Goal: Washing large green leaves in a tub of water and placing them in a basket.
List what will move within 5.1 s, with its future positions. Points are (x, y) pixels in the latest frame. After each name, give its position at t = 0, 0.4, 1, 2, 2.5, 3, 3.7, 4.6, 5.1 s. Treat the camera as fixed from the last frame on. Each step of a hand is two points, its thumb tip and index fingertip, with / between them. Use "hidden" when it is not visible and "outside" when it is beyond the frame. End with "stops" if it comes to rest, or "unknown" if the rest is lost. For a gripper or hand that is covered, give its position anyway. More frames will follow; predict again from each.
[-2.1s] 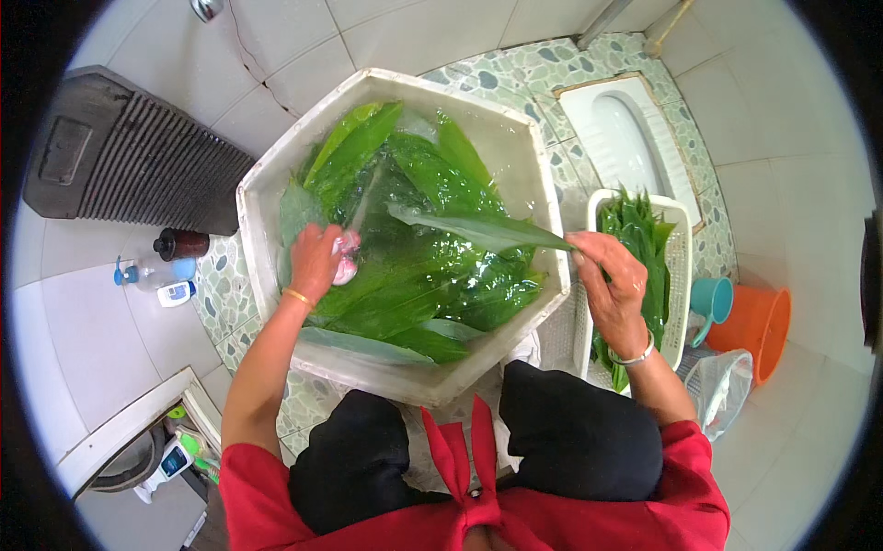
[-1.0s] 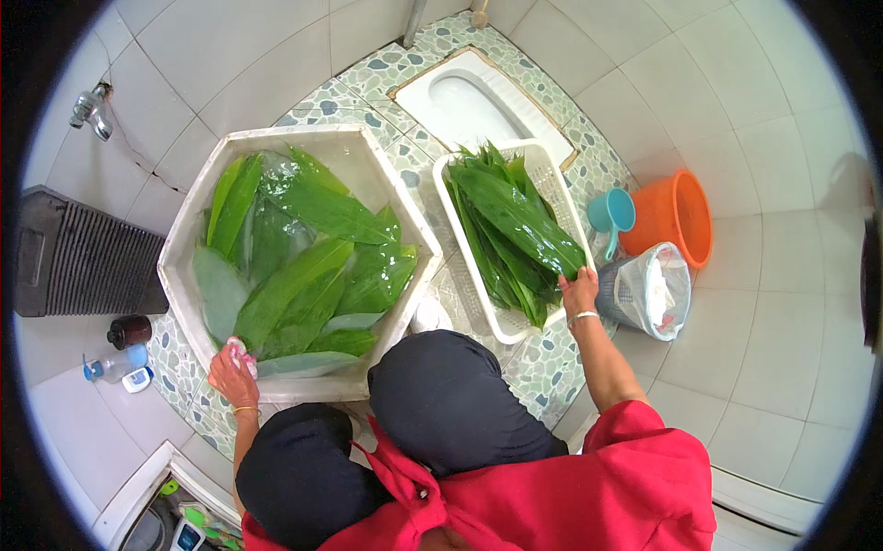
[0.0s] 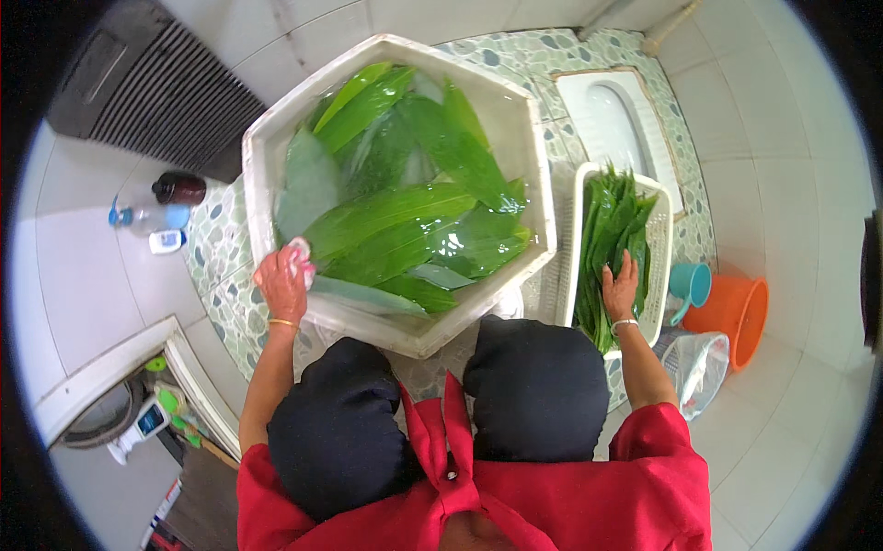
pink and white cloth: (299, 262) (302, 256) (301, 256) (420, 226) (351, 196) (372, 203) (330, 209) (338, 204) (344, 210)
large green leaf: (455, 152) (457, 149) (467, 145) (346, 181) (377, 203) (396, 222) (366, 164) (464, 168) (614, 262)
left hand: (298, 264)/(291, 248) (301, 262)/(292, 247) (304, 265)/(295, 250) (424, 245)/(428, 220) (357, 190)/(352, 174) (370, 212)/(380, 198) (328, 196)/(321, 188) (336, 212)/(342, 197) (330, 211)/(332, 198)
right hand: (606, 270)/(626, 251) (511, 224)/(509, 207) (502, 185)/(512, 182) (420, 204)/(397, 222) (428, 242)/(418, 230) (446, 251)/(429, 232) (444, 230)/(427, 216) (537, 204)/(535, 186) (631, 321)/(632, 321)

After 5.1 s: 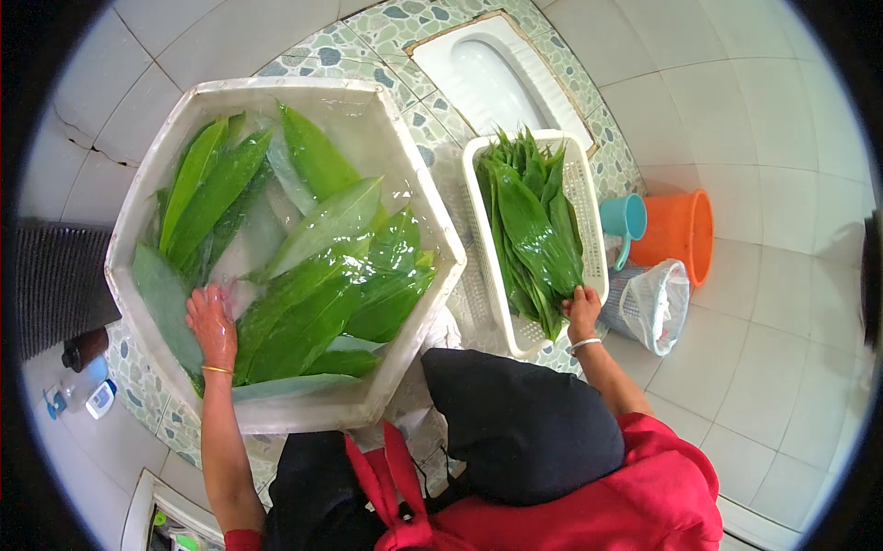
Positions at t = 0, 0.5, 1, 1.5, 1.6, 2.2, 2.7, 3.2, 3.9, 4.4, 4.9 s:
pink and white cloth: (232, 296) (197, 304) (261, 302) (238, 290) (235, 291) (322, 276) (230, 303) (218, 325) (252, 258) (228, 274) (223, 282)
large green leaf: (537, 231) (515, 224) (515, 224) (515, 224) (515, 224) (515, 224) (515, 224) (515, 224) (515, 224) (515, 224) hidden
large green leaf: (290, 292) (290, 292) (314, 282) (310, 277) (318, 277) (261, 294) (305, 278) (242, 229) (295, 265) (500, 192) (534, 227)
left hand: (220, 304)/(215, 290) (178, 303)/(177, 286) (259, 293)/(253, 274) (246, 294)/(246, 279) (235, 291)/(228, 278) (321, 287)/(320, 264) (240, 301)/(231, 286) (216, 312)/(208, 301) (258, 260)/(260, 246) (221, 281)/(215, 258) (215, 278)/(205, 260)
right hand: (575, 285)/(576, 284) (459, 241)/(453, 230) (356, 250)/(359, 248) (374, 243)/(378, 240) (382, 262)/(380, 250) (364, 256)/(346, 251) (376, 215)/(350, 208) (332, 294)/(304, 293) (370, 295)/(339, 297) (596, 231)/(593, 215) (594, 278)/(612, 261)

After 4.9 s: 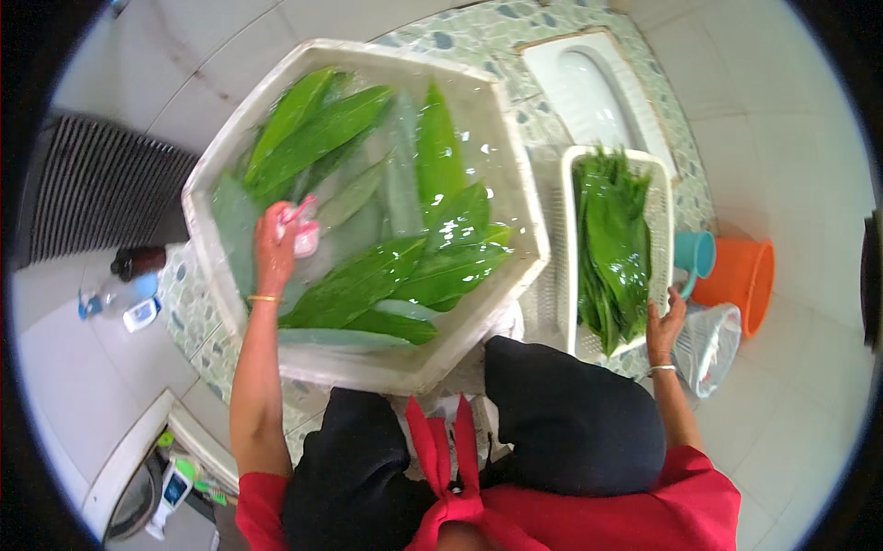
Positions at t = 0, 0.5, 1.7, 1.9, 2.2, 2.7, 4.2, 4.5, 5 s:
pink and white cloth: (299, 230) (283, 242) (308, 237) (326, 239) (415, 261) (327, 255) (313, 248) (325, 246) (297, 265)
large green leaf: (355, 284) (348, 288) (387, 242) (377, 248) (333, 269) (325, 200) (627, 249) (619, 243) (567, 212)
left hand: (292, 225)/(286, 205) (271, 231)/(267, 218) (306, 235)/(303, 222) (327, 229)/(322, 214) (405, 259)/(405, 240) (326, 250)/(319, 233) (314, 252)/(312, 231) (320, 240)/(311, 224) (289, 257)/(287, 242)
right hand: (655, 303)/(674, 289) (405, 245)/(401, 230) (469, 230)/(461, 222) (447, 246)/(441, 240) (430, 260)/(422, 253) (475, 231)/(457, 212) (645, 305)/(642, 305) (651, 297)/(660, 289) (657, 300)/(652, 306)

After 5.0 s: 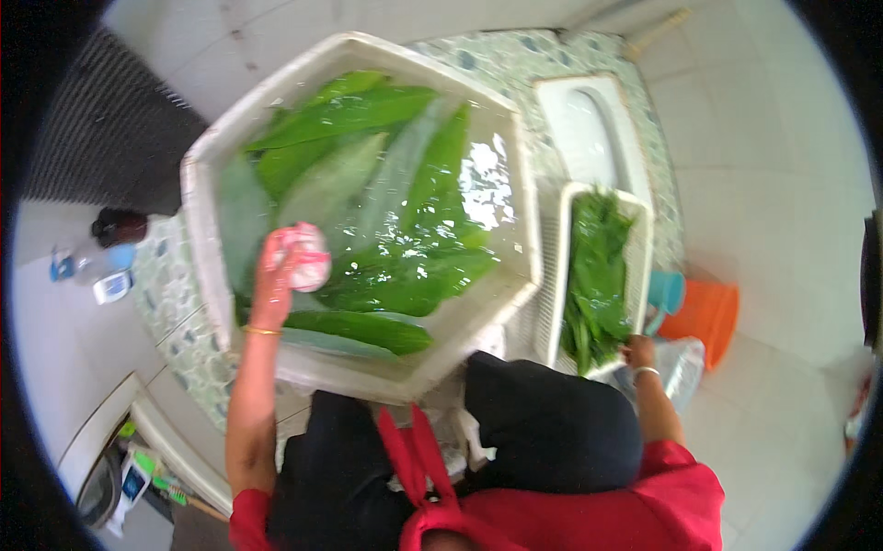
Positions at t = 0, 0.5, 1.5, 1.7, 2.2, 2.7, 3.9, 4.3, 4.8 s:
pink and white cloth: (305, 258) (284, 256) (347, 239) (418, 223) (341, 223) (330, 245) (329, 224) (341, 242) (314, 256)
large green leaf: (335, 183) (335, 183) (360, 207) (329, 233) (416, 199) (412, 183) (584, 230) (597, 293) (589, 270)
left hand: (299, 247)/(297, 232) (256, 247)/(271, 228) (358, 231)/(345, 208) (411, 228)/(413, 201) (343, 230)/(350, 211) (331, 235)/(327, 221) (331, 223)/(344, 205) (340, 239)/(340, 219) (308, 248)/(311, 226)
right hand: (632, 334)/(626, 339) (512, 212)/(512, 191) (399, 204)/(399, 206) (403, 216)/(393, 213) (490, 185)/(475, 173) (460, 255)/(450, 237) (629, 283)/(632, 258) (606, 351)/(612, 345) (500, 259)/(496, 239)

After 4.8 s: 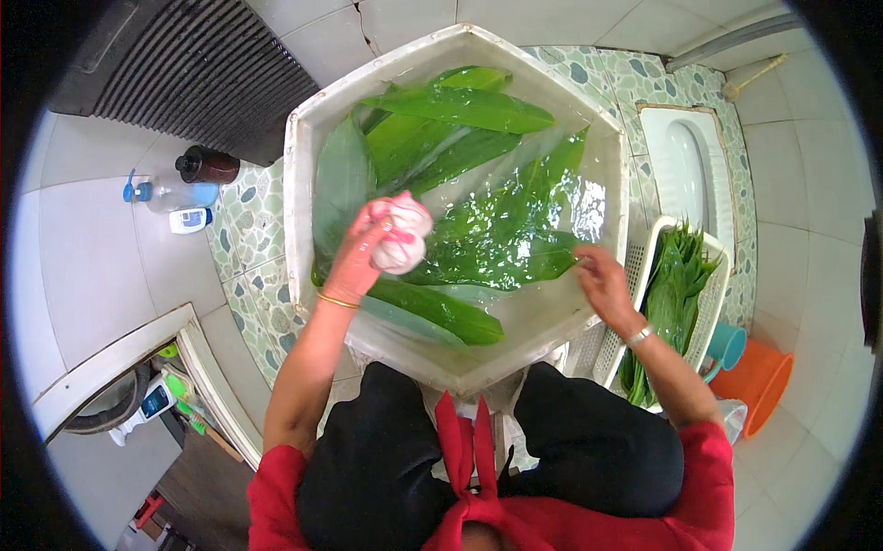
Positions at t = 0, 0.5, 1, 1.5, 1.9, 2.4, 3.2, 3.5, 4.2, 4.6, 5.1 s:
pink and white cloth: (399, 233) (347, 251) (363, 261) (380, 264) (379, 261) (507, 248) (502, 237) (413, 196) (419, 228) (437, 209) (383, 198)
large green leaf: (342, 182) (342, 182) (354, 154) (427, 210) (419, 214) (406, 196) (427, 198) (483, 226) (436, 185) (466, 228) (600, 194)
left hand: (394, 223)/(401, 203) (330, 239)/(336, 219) (353, 251)/(360, 228) (371, 253)/(378, 231) (372, 254)/(378, 231) (497, 263)/(505, 238) (485, 246)/(501, 231) (409, 204)/(417, 190) (426, 253)/(418, 197) (429, 210)/(444, 197) (375, 213)/(386, 189)
right hand: (579, 274)/(579, 253) (411, 183)/(408, 156) (361, 129)/(360, 129) (499, 223)/(495, 191) (497, 277)/(509, 272) (487, 262)/(481, 243) (523, 258)/(517, 236) (552, 249)/(543, 226) (510, 278)/(487, 254) (524, 285)/(505, 264) (674, 275)/(678, 251)

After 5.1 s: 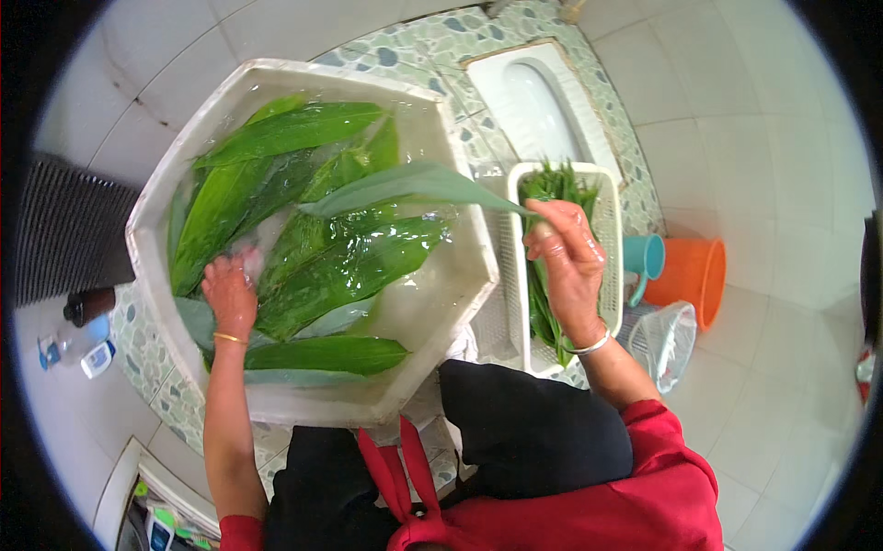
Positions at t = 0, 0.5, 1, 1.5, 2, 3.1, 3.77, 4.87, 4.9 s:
pink and white cloth: (244, 263) (235, 271) (231, 294) (354, 278) (303, 254) (278, 265) (235, 297) (254, 273) (254, 273)
large green leaf: (414, 187) (575, 271) (562, 251) stops
large green leaf: (352, 273) (352, 273) (352, 273) (235, 278) (320, 288) (232, 332) (250, 248) (524, 217) (541, 219)
left hand: (243, 280)/(243, 254) (230, 263)/(226, 249) (207, 287)/(214, 267) (365, 286)/(358, 251) (295, 262)/(311, 241) (278, 272)/(281, 246) (225, 287)/(223, 273) (253, 277)/(256, 251) (252, 278)/(255, 252)
right hand: (540, 233)/(534, 207) (595, 325)/(601, 321) (443, 231)/(435, 207) (378, 281)/(361, 265) (423, 282)/(404, 265) (458, 259)/(438, 233) (381, 310)/(352, 302) (609, 246)/(602, 237) (621, 251)/(613, 246)

